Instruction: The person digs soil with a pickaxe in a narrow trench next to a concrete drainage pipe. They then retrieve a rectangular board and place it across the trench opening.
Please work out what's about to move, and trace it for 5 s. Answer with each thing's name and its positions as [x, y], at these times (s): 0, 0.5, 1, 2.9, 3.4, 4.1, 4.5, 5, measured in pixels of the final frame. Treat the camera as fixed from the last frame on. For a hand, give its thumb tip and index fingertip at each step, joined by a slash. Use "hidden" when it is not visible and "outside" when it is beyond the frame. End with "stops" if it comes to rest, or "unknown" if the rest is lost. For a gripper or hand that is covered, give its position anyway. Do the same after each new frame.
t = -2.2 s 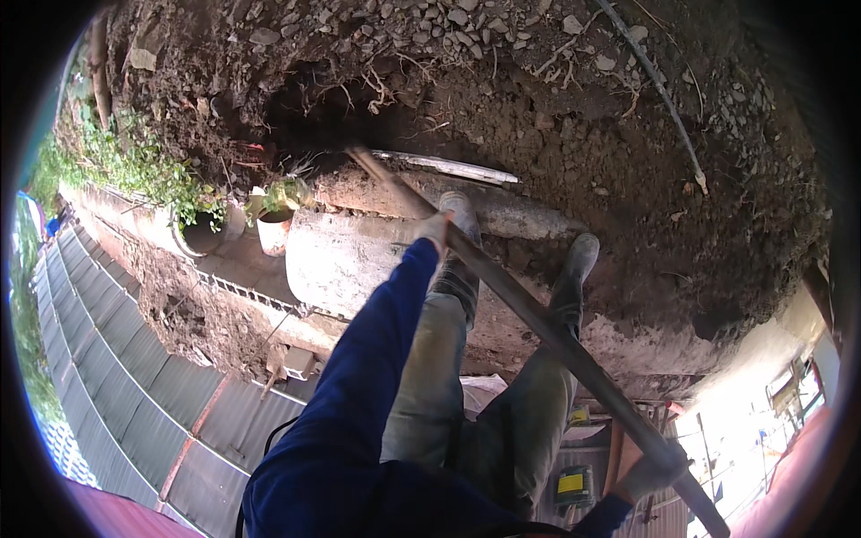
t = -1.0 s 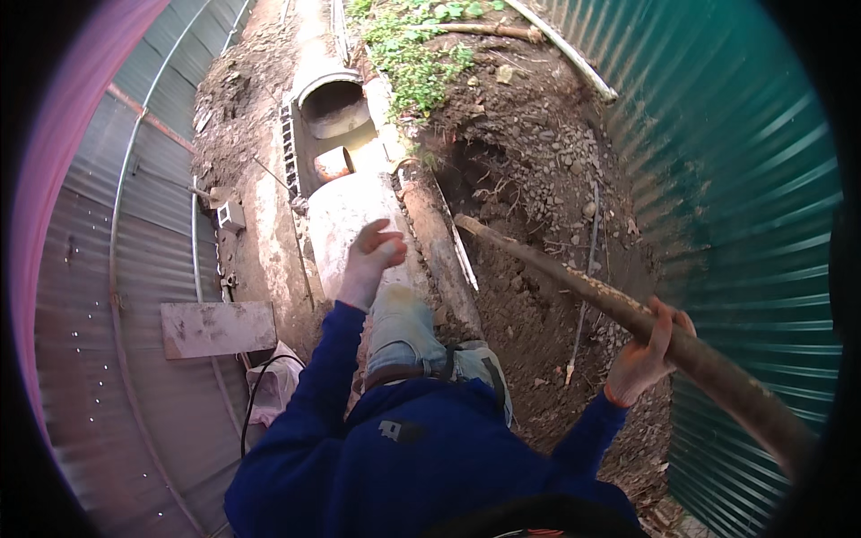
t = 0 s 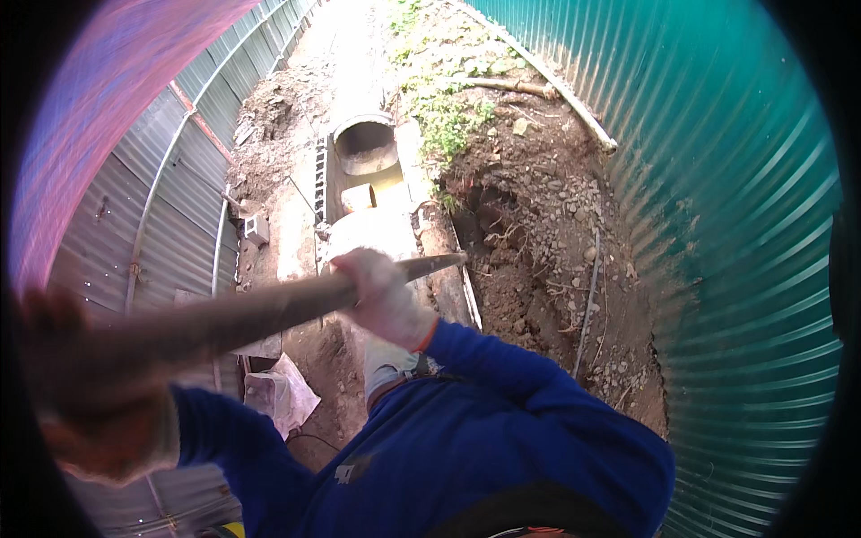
long rusty digging bar: [330, 292] [350, 351] [303, 340] [291, 315] [277, 312] [230, 260] [227, 259] [191, 260]
right hand: [335, 295]/[339, 261] [360, 373]/[343, 355] [384, 326]/[394, 317] [303, 280]/[301, 288] [291, 271]/[290, 280] [345, 266]/[341, 276] [341, 259]/[335, 270] [267, 284]/[268, 256]

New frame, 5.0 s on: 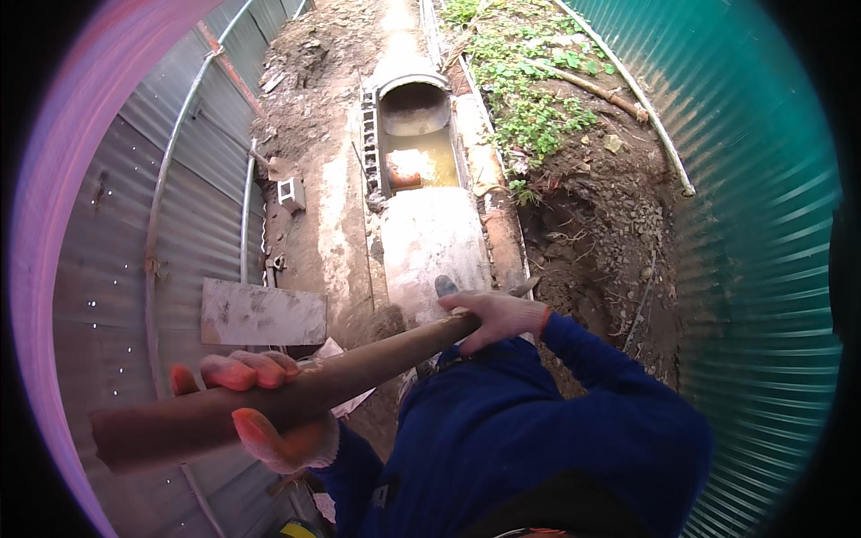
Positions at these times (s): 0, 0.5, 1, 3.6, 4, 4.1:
long rusty digging bar: [397, 354] [395, 396] [400, 345] [417, 189] [446, 171] [448, 174]
left hand: [238, 426]/[179, 367] [128, 510]/[99, 463] [133, 434]/[109, 378] unknown
right hand: [465, 346]/[444, 302] [435, 391]/[424, 374] [426, 358]/[420, 335] [450, 198]/[447, 179] [459, 230]/[454, 210] [460, 233]/[456, 213]

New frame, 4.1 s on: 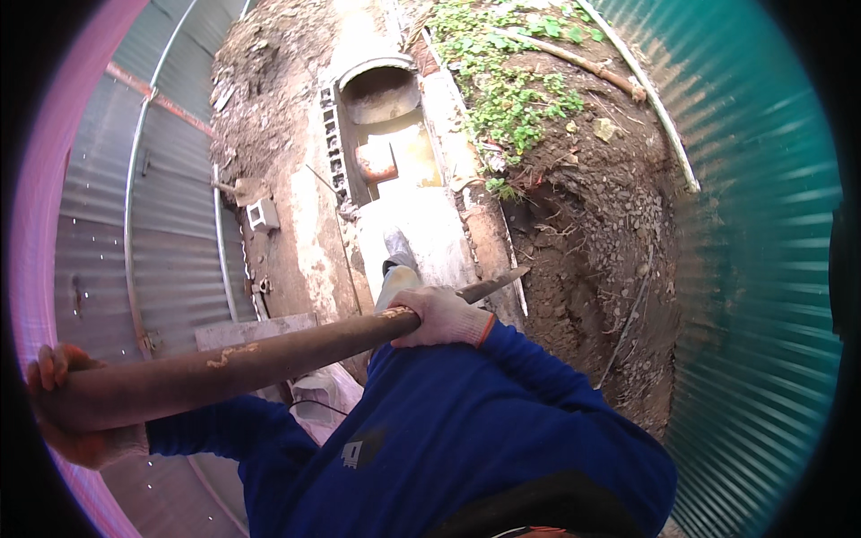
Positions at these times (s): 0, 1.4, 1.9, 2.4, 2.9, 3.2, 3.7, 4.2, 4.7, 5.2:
long rusty digging bar: [357, 335] [298, 259] [306, 327] [331, 340] [333, 352] [324, 409] [329, 426] [310, 371] [315, 375] [305, 404]
right hand: [399, 344]/[396, 312] [418, 279]/[418, 252] [415, 311]/[416, 286] [403, 309]/[403, 290] [410, 318]/[411, 301] [395, 348]/[390, 330] [332, 397]/[324, 384] [312, 386]/[305, 373] [301, 392]/[296, 381] [266, 418]/[250, 400]

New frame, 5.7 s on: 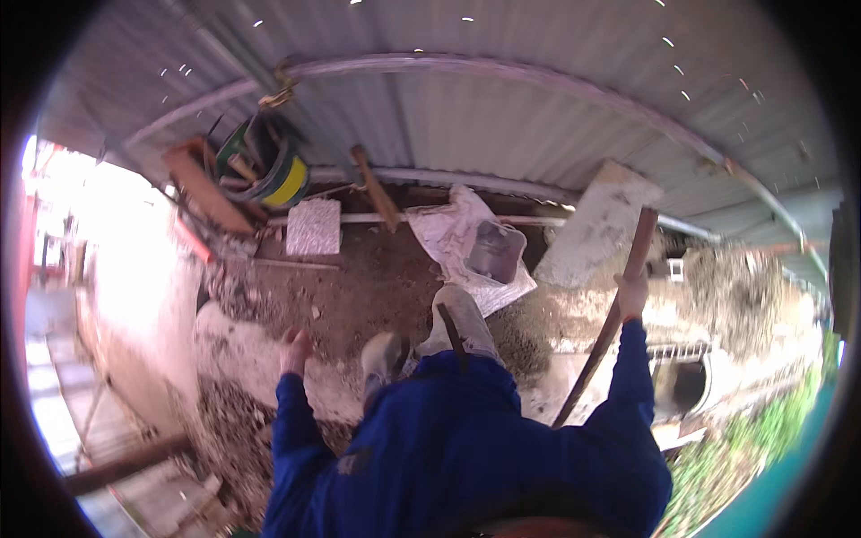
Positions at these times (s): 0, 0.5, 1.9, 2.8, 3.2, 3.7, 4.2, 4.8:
long rusty digging bar: [605, 336] [518, 298] hidden [326, 384] [319, 385] stops
orange-brown plywood board: [219, 178] [219, 178] [200, 162] [192, 179] [175, 176] [170, 172] [171, 168] [160, 181]
left hand: [306, 333]/[305, 331] [292, 333]/[288, 333] [203, 144]/[204, 139] [231, 177]/[231, 175] [213, 173]/[211, 175] [211, 170]/[193, 179] [230, 186]/[213, 183] [199, 170]/[199, 173]
right hand: [616, 280]/[629, 273] [505, 281]/[514, 275] [325, 388]/[336, 379] [314, 387]/[325, 377] [311, 385]/[322, 376] [310, 391]/[320, 382] [309, 386]/[319, 377] [301, 375]/[310, 368]

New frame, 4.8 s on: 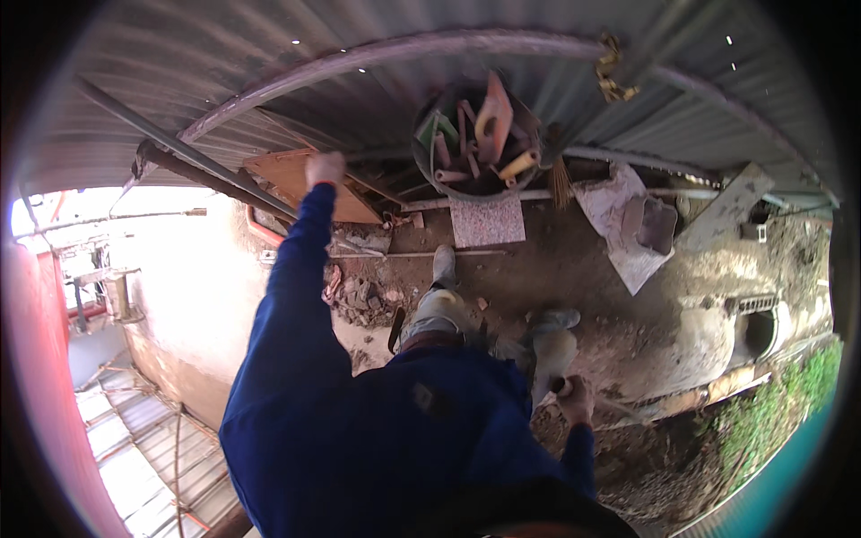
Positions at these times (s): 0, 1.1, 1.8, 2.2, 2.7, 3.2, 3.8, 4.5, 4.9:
long rusty digging bar: [585, 398] [601, 452] [652, 525] [692, 536] [727, 513] [713, 504] [727, 510] [724, 499] [722, 501]
orange and grey rectangular board: [307, 186] [519, 303] [703, 413] [748, 408] [780, 397] [776, 410] [780, 423] [754, 407] [747, 399]
left hand: [335, 157]/[330, 161] [375, 293]/[385, 276] [707, 373]/[707, 359] [765, 368]/[763, 357] [792, 364]/[788, 365] [795, 379]/[790, 382] [788, 412]/[785, 410] [752, 410]/[753, 406] [750, 406]/[745, 400]
right hand: [560, 389]/[567, 379] [556, 446]/[568, 437] [622, 533]/[635, 537] outside unknown

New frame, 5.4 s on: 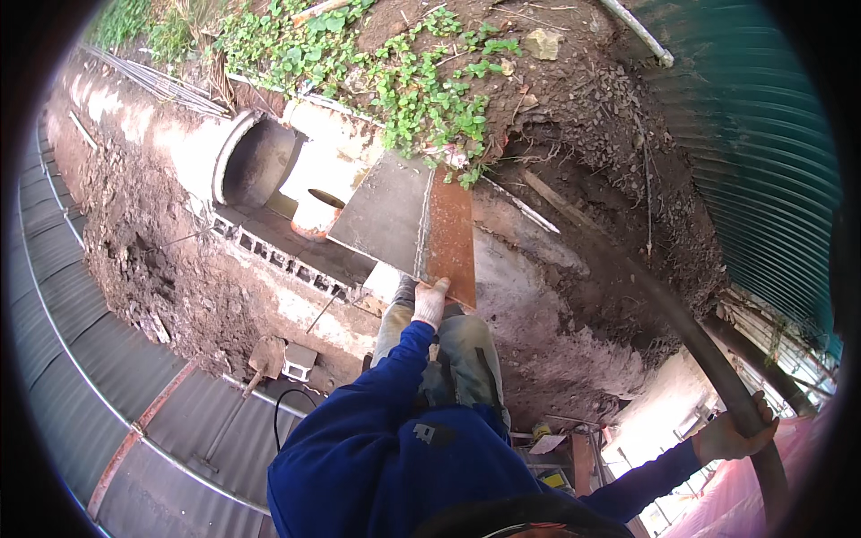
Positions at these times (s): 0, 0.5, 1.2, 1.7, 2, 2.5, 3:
long rusty digging bar: [669, 307] [658, 303] [658, 306] [676, 303] [704, 316] [746, 273] [569, 430]
orange and grey rectangular board: [410, 226] [422, 208] [413, 200] [394, 206] [406, 205] [530, 406] [530, 406]
left hand: [447, 279]/[441, 273] [458, 251]/[458, 250] [434, 226]/[439, 229] [393, 233]/[388, 240] [382, 216]/[372, 224] [595, 466]/outside unknown
right hand: [768, 428]/[777, 411] [760, 445]/[768, 428] [760, 442]/[767, 428] [765, 437]/[777, 413] [771, 386]/[781, 370] [694, 284]/[752, 241] [471, 274]/[508, 191]

